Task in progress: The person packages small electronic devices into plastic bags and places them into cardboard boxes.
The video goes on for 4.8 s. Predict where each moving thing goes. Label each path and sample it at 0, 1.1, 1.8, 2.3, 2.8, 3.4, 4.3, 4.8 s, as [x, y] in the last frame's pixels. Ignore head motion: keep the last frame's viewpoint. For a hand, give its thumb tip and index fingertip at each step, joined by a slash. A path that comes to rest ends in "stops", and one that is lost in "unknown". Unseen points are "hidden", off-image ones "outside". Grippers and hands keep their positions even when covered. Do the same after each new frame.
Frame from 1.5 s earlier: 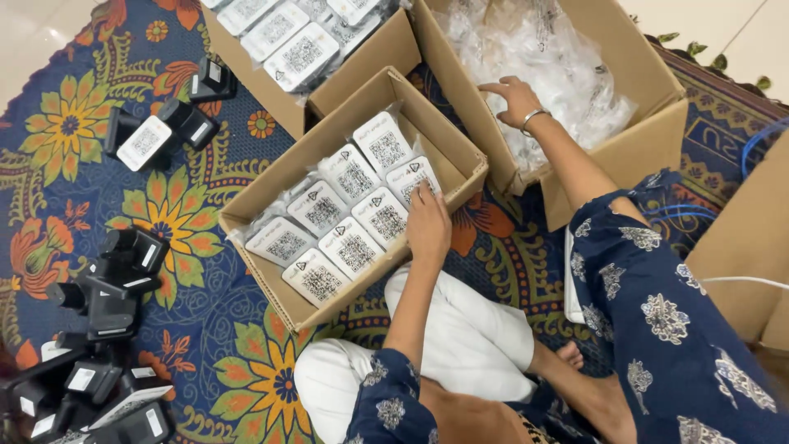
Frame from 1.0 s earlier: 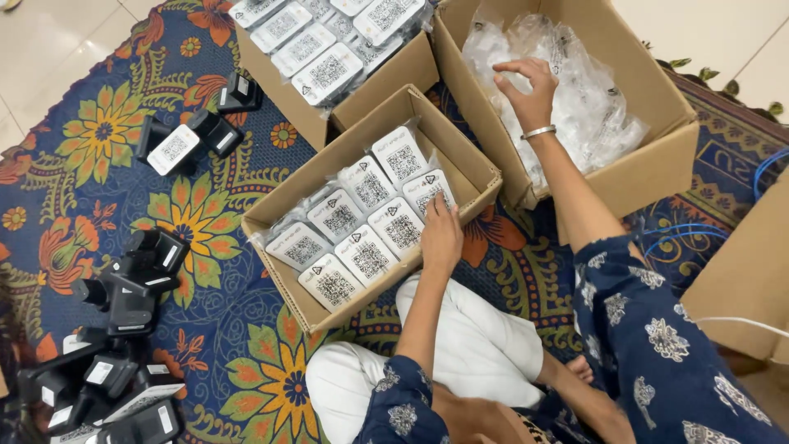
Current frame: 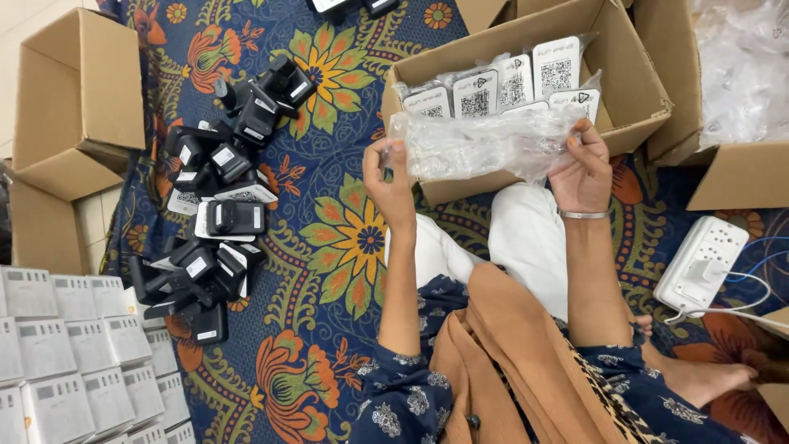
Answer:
clear plastic bag: [487, 143] [500, 157] [471, 171] [455, 172] [455, 136] [399, 171] [306, 180] [329, 173]
black device with white QR code face: [231, 218] [231, 218] [231, 218] [231, 218] [231, 218] [231, 218] [242, 199] [250, 201]
left hand: [399, 144]/[397, 147] [434, 159]/[469, 135] [446, 172]/[439, 134] [422, 185]/[421, 151] [399, 173]/[376, 142] [362, 209]/[352, 201] [257, 195]/[247, 195] [276, 195]/[281, 176]
right hand: [570, 143]/[577, 126] [563, 140]/[581, 108] [556, 135]/[562, 115] [567, 106]/[573, 97] [522, 121]/[519, 109] [439, 141]/[437, 137] [388, 177]/[384, 160] [387, 165]/[384, 152]

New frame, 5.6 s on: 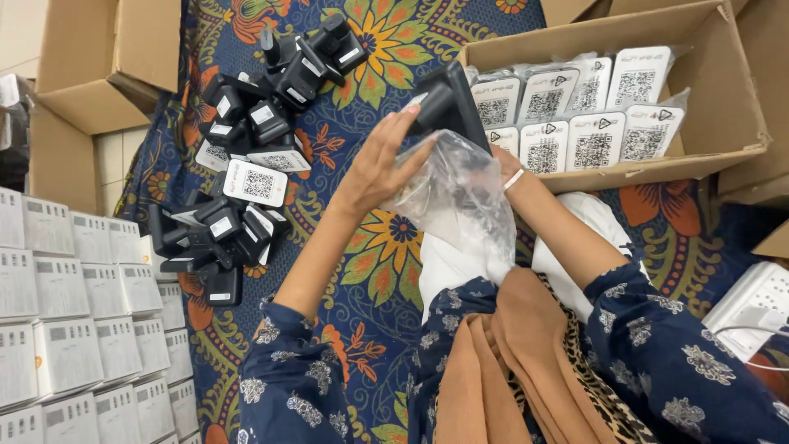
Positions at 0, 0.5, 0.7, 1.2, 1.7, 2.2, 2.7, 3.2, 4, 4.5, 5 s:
clear plastic bag: [459, 197] [368, 123] [378, 124] [499, 149] [504, 124] [459, 127] [500, 107] [529, 179] [518, 142] [526, 142] [533, 160]
black device with white QR code face: [450, 109] [555, 95] [575, 96] [567, 108] [547, 134] [527, 151] [512, 114] [518, 166] [513, 187] [531, 171] [532, 164]
left hand: [422, 158]/[436, 138] [317, 121]/[308, 118] [384, 101]/[383, 96] [489, 93]/[488, 91] [488, 69]/[492, 78] [508, 121]/[519, 103] [566, 156]/[580, 137] [567, 114]/[571, 96] [463, 123]/[461, 91] [485, 100]/[471, 97] [555, 156]/[528, 120]
right hand: [462, 148]/[445, 139] [562, 127]/[575, 77] [607, 115]/[597, 92] [597, 133]/[579, 114] [585, 144]/[572, 123] [558, 155]/[542, 149] [546, 130]/[538, 127] [519, 134]/[519, 124] [547, 156]/[548, 145] [553, 98]/[555, 97] [546, 119]/[541, 113]

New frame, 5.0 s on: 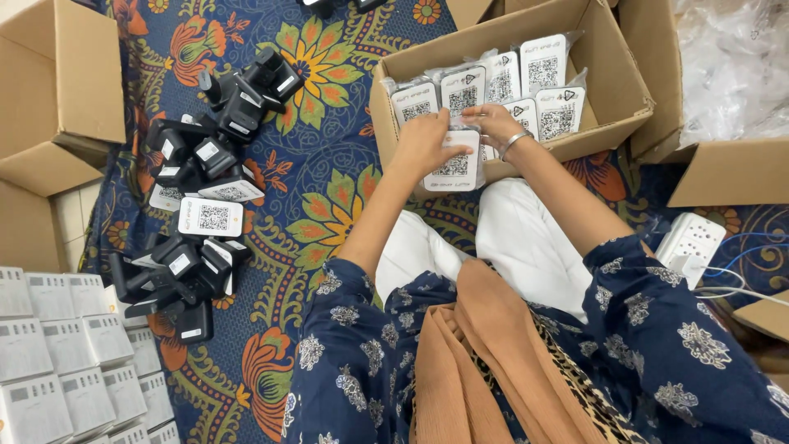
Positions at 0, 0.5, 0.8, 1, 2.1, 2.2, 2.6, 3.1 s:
clear plastic bag: [451, 158] [478, 92] [524, 72] [533, 49] [494, 75] [489, 74] [494, 88] [494, 88]
black device with white QR code face: [451, 162] [477, 95] [525, 75] [534, 51] [495, 79] [490, 78] [495, 91] [495, 91]
open cardboard box of bagged QR devices: [513, 96] [513, 96] [513, 96] [513, 96] [513, 96] [513, 96] [508, 102] [497, 115]
left hand: [472, 151]/[443, 122] [452, 111]/[451, 110] [496, 133]/[474, 116] [490, 138]/[472, 120] [479, 142]/[467, 124] [452, 142]/[444, 115] [392, 140]/[386, 144] [376, 143]/[368, 148]
right hand: [466, 118]/[462, 114] [516, 92]/[497, 100] [530, 87]/[539, 59] [538, 62]/[553, 25] [490, 96]/[519, 54] [474, 105]/[504, 63] [460, 199]/[468, 176] [444, 202]/[445, 186]

